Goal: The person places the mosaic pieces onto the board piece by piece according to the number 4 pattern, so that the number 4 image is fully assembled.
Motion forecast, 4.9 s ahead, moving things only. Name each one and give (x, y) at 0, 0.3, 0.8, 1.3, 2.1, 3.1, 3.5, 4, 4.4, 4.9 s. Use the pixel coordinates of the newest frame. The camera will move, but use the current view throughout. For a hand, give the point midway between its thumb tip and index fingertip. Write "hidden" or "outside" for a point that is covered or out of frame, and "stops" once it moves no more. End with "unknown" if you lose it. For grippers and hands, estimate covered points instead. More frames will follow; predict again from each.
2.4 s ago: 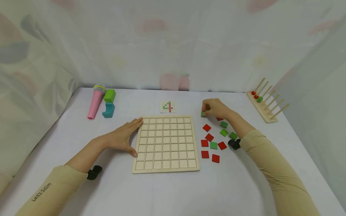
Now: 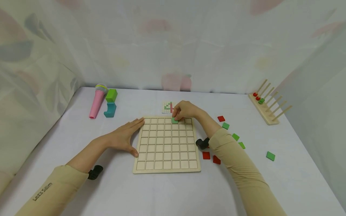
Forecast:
green square mosaic tile: (225, 126) (225, 126) (225, 126) (225, 126) (225, 126) (225, 126) (227, 127) (228, 126) (224, 123) (204, 116)
right hand: (170, 119) (170, 119) (172, 117) (189, 110) (218, 115) (223, 127) (223, 128) (226, 127) (222, 122) (201, 115)

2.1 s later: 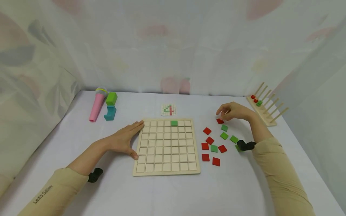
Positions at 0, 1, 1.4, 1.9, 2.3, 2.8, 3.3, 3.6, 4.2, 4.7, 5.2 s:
green square mosaic tile: (224, 128) (224, 128) (225, 128) (227, 128) (222, 125) (203, 118) (184, 119) (177, 117) (169, 124) (168, 129) (167, 129)
right hand: (217, 117) (222, 129) (222, 130) (225, 129) (220, 124) (200, 117) (180, 118) (173, 116) (165, 122) (163, 126) (163, 127)

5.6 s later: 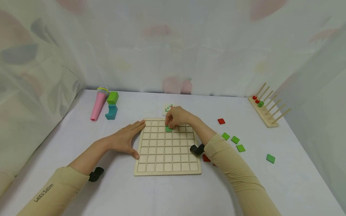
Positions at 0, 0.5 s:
right hand: (164, 127) (174, 120)

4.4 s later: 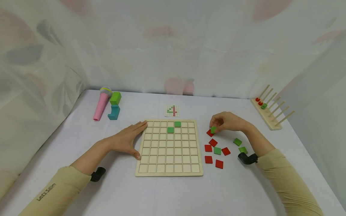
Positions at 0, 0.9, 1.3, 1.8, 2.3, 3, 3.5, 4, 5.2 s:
lime green square mosaic tile: (213, 130) (180, 127) (169, 128) (163, 133) (163, 136) stops
right hand: (209, 130) (175, 127) (164, 127) (159, 132) (159, 135) (159, 135) (161, 130) (185, 121) (234, 138)

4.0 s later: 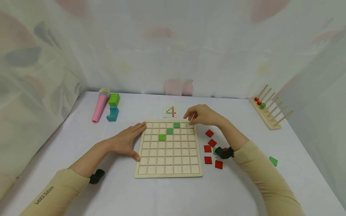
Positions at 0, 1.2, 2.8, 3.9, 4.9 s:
lime green square mosaic tile: (237, 142) (237, 142) (234, 139) (198, 132) (163, 137)
right hand: (183, 122) (233, 138) (233, 139) (194, 133) (159, 135)

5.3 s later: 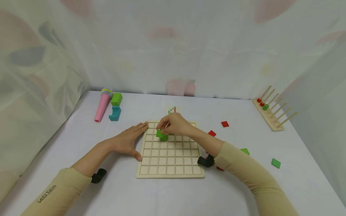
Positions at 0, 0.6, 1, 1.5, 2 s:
lime green square mosaic tile: (159, 133) (156, 144) stops
right hand: (155, 132) (151, 142) stops

